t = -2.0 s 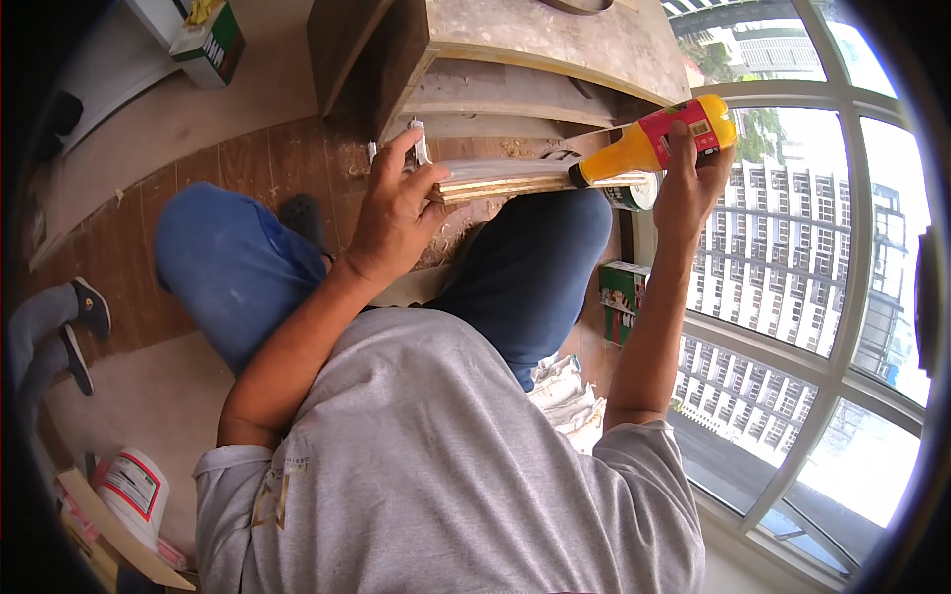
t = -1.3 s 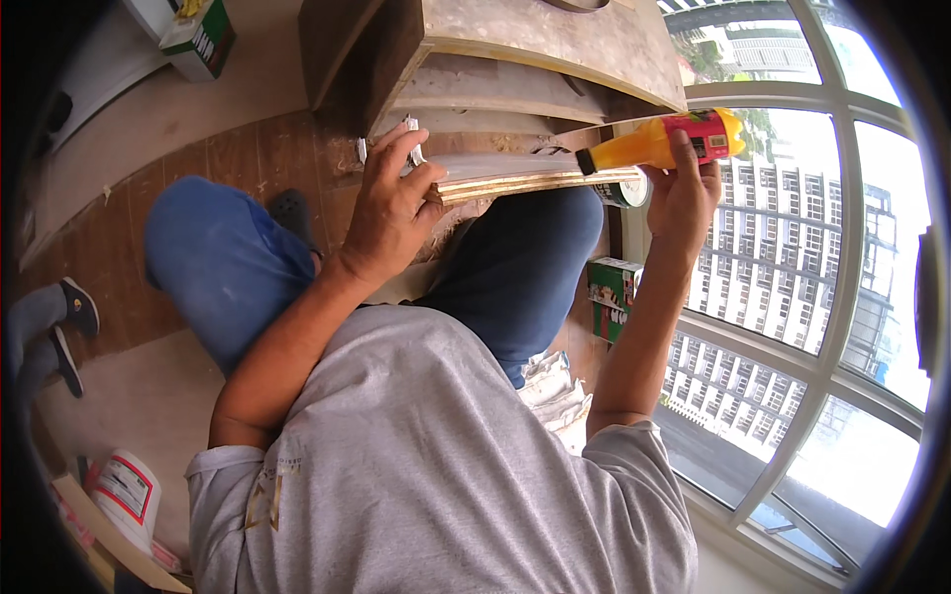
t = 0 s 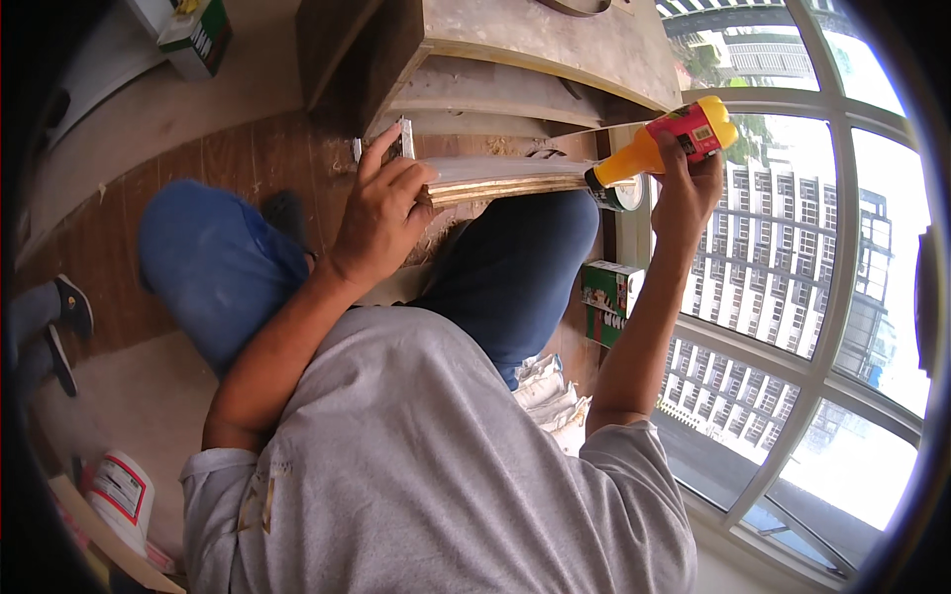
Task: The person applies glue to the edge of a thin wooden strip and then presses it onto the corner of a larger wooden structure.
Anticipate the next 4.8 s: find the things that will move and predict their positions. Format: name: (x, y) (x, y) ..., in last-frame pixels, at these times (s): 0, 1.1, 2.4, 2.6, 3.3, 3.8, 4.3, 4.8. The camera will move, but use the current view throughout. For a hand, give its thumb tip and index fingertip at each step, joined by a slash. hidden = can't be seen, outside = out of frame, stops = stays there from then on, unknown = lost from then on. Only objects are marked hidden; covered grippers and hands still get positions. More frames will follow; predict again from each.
yellow glue bottle with red label: (669, 141) (653, 127) (582, 95) (547, 90) (575, 102) (620, 104) (665, 129) (662, 125)
plywood cabinet door panel with hinges: (520, 178) (524, 178) (503, 173) (507, 185) (483, 179) (517, 175) stops
left hand: (425, 199)/(436, 169) (436, 202)/(442, 169) (457, 202)/(445, 177) (456, 203)/(444, 178) (456, 201)/(443, 179) (449, 202)/(445, 174) (444, 199)/(444, 171) (431, 201)/(438, 170)
right hand: (661, 126)/(676, 114) (640, 112)/(655, 110) (555, 94)/(589, 70) (520, 96)/(560, 65) (538, 101)/(584, 75) (589, 102)/(623, 85) (651, 122)/(670, 115) (653, 118)/(669, 114)

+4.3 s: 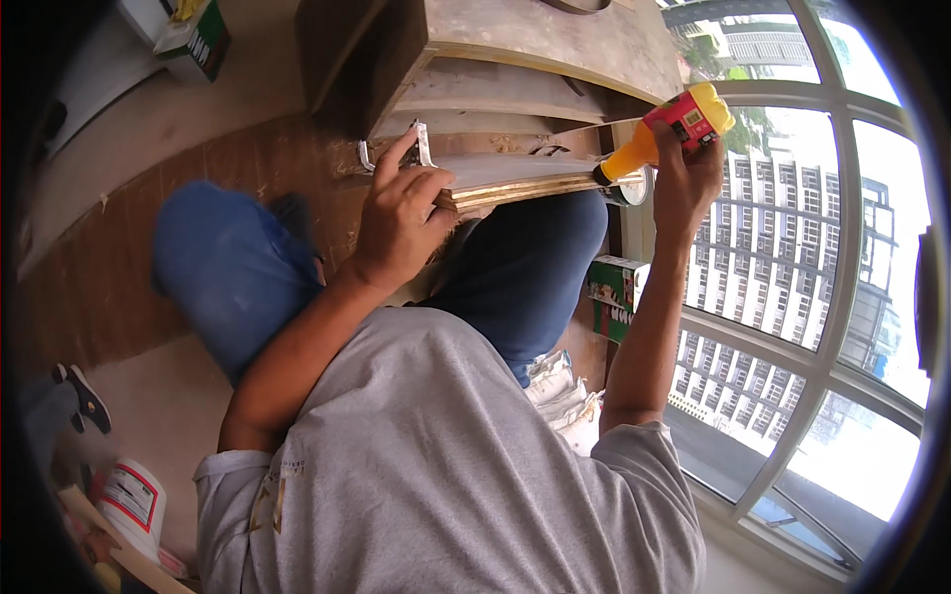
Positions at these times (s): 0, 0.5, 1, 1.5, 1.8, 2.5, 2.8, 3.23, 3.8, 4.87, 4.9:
yellow glue bottle with red label: (669, 128) (666, 123) (659, 122) (676, 130) (688, 137) (685, 134) (715, 135) (682, 128) (676, 135) (672, 124) (667, 116)
left hand: (450, 203)/(450, 175) (437, 204)/(444, 174) (431, 206)/(439, 176) (424, 208)/(439, 178) (430, 209)/(440, 178) stops
right hand: (655, 121)/(673, 113) (657, 117)/(672, 112) (658, 116)/(673, 115) (671, 121)/(687, 122) (680, 124)/(691, 127) (678, 125)/(691, 126) (711, 126)/(723, 125) (675, 128)/(691, 128) (671, 129)/(685, 131) (666, 109)/(684, 111) (663, 109)/(681, 111)

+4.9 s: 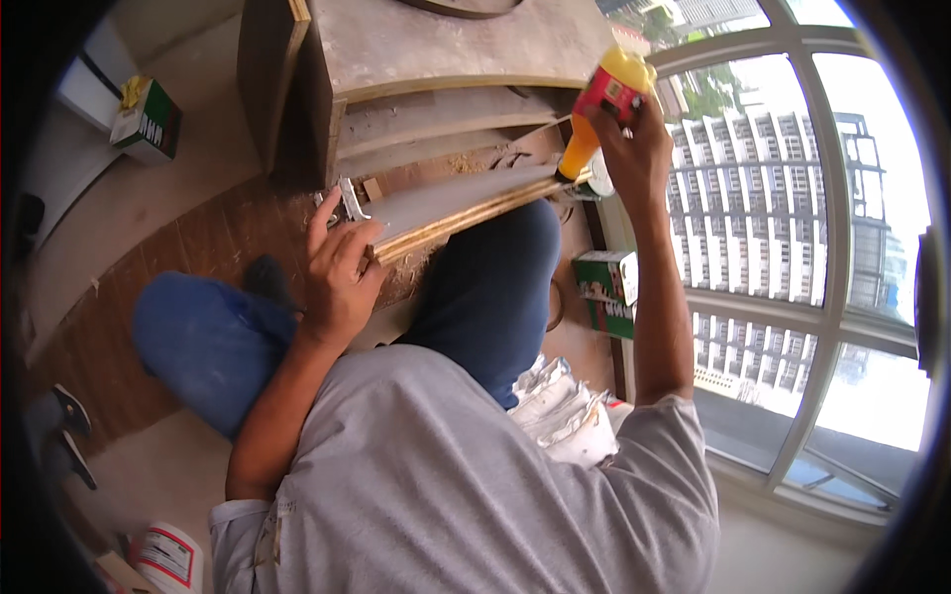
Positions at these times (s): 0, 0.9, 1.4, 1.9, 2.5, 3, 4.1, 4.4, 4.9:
yellow glue bottle with red label: (606, 104) (597, 105) (562, 116) (587, 114) (557, 125) (464, 134) (438, 137) (463, 128) (474, 127)
plywood cabinet door panel with hinges: (468, 205) (471, 208) (465, 210) (464, 208) (456, 210) (409, 225) (407, 227) (423, 222) (427, 218)
left hand: (381, 249)/(378, 220) (372, 254)/(381, 226) (378, 255)/(379, 226) (386, 252)/(380, 223) (384, 253)/(383, 222) (389, 252)/(384, 226) (404, 251)/(390, 228) stops
right hand: (599, 98)/(622, 94) (580, 101)/(598, 90) (548, 119)/(576, 95) (564, 122)/(593, 104) (540, 132)/(568, 103) (444, 155)/(484, 102) (404, 159)/(452, 104) (426, 147)/(473, 99) (436, 142)/(471, 98)

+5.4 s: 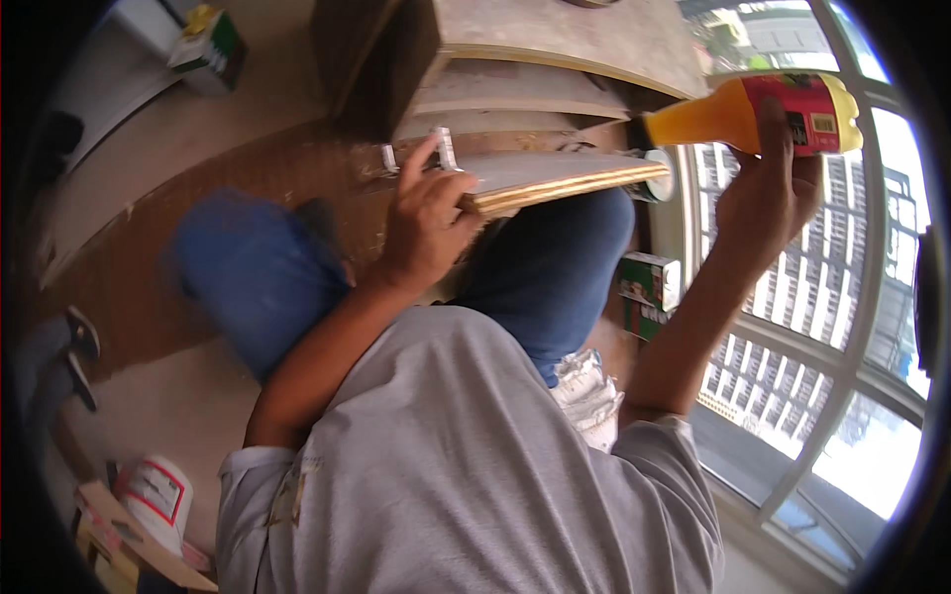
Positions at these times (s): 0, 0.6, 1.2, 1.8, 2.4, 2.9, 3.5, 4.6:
yellow glue bottle with red label: (750, 116) (636, 108) (550, 93) (625, 94) (686, 120) (689, 119) (704, 124) (702, 119)
plywood cabinet door panel with hinges: (557, 178) (532, 179) (526, 190) (535, 179) (545, 178) stops
left hand: (472, 206)/(473, 176) (460, 207)/(468, 176) (468, 208)/(468, 180) (467, 208)/(469, 179) (461, 210)/(465, 177) (453, 209)/(460, 178) stops
right hand: (770, 107)/(773, 89) (610, 105)/(637, 91) (518, 107)/(558, 67) (594, 93)/(625, 73) (671, 109)/(689, 109) (680, 112)/(696, 109) (694, 119)/(713, 124) (696, 112)/(712, 118)

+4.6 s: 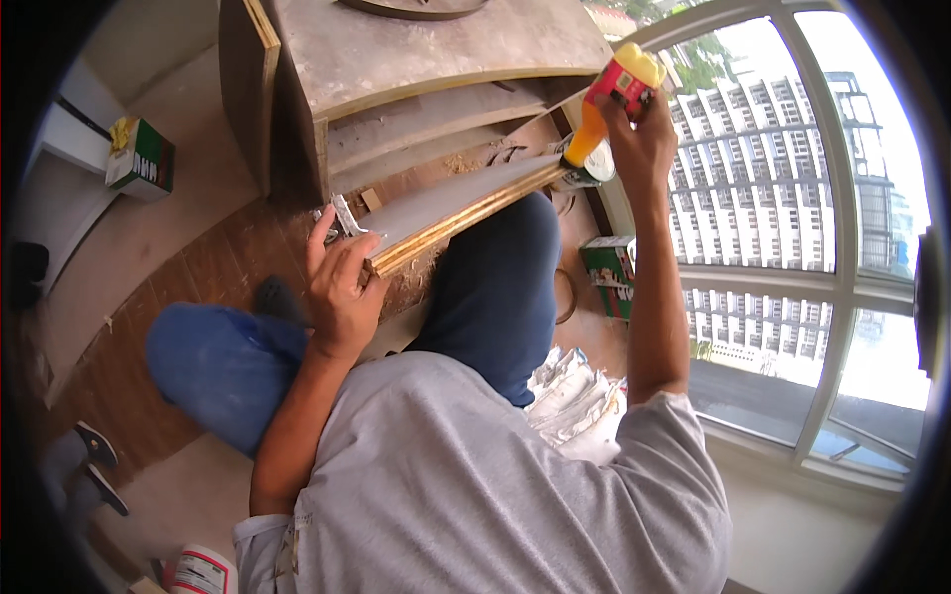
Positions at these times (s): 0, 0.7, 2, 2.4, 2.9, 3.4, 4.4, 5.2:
yellow glue bottle with red label: (614, 98) (615, 102) (548, 123) (543, 120) (472, 130) (467, 116) (484, 126) (405, 146)
plywood cabinet door panel with hinges: (464, 206) (459, 211) (447, 221) (445, 217) (415, 231) (422, 226) (437, 222) (441, 230)
right hand: (604, 93)/(626, 93) (604, 102)/(626, 100) (527, 133)/(557, 99) (514, 134)/(545, 93) (438, 157)/(469, 113) (440, 133)/(468, 98) (454, 142)/(488, 99) (368, 183)/(408, 118)

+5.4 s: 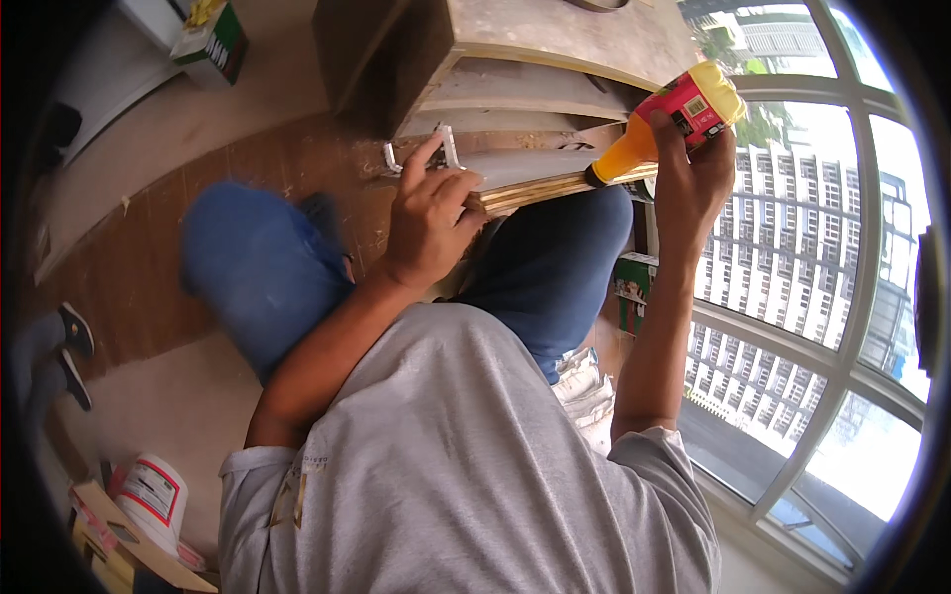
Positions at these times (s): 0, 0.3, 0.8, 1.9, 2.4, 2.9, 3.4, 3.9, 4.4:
yellow glue bottle with red label: (672, 119) (639, 109) (762, 162) (729, 159) (743, 166) (733, 184) (723, 178) (728, 168) (726, 166)
plywood cabinet door panel with hinges: (547, 178) (526, 182) (568, 176) (522, 109) (558, 125) (570, 160) stops
left hand: (479, 206)/(480, 176) (474, 206)/(476, 178) (475, 196)/(474, 170) (451, 87)/(433, 72) (473, 151)/(450, 133) (481, 183)/(469, 157) (485, 188)/(477, 163) stops
right hand: (653, 108)/(678, 106) (623, 113)/(654, 103) (772, 156)/(777, 154) (747, 161)/(751, 154) (758, 163)/(759, 160) (745, 178)/(752, 179) (730, 169)/(742, 170) (736, 162)/(746, 160) (724, 154)/(740, 154)

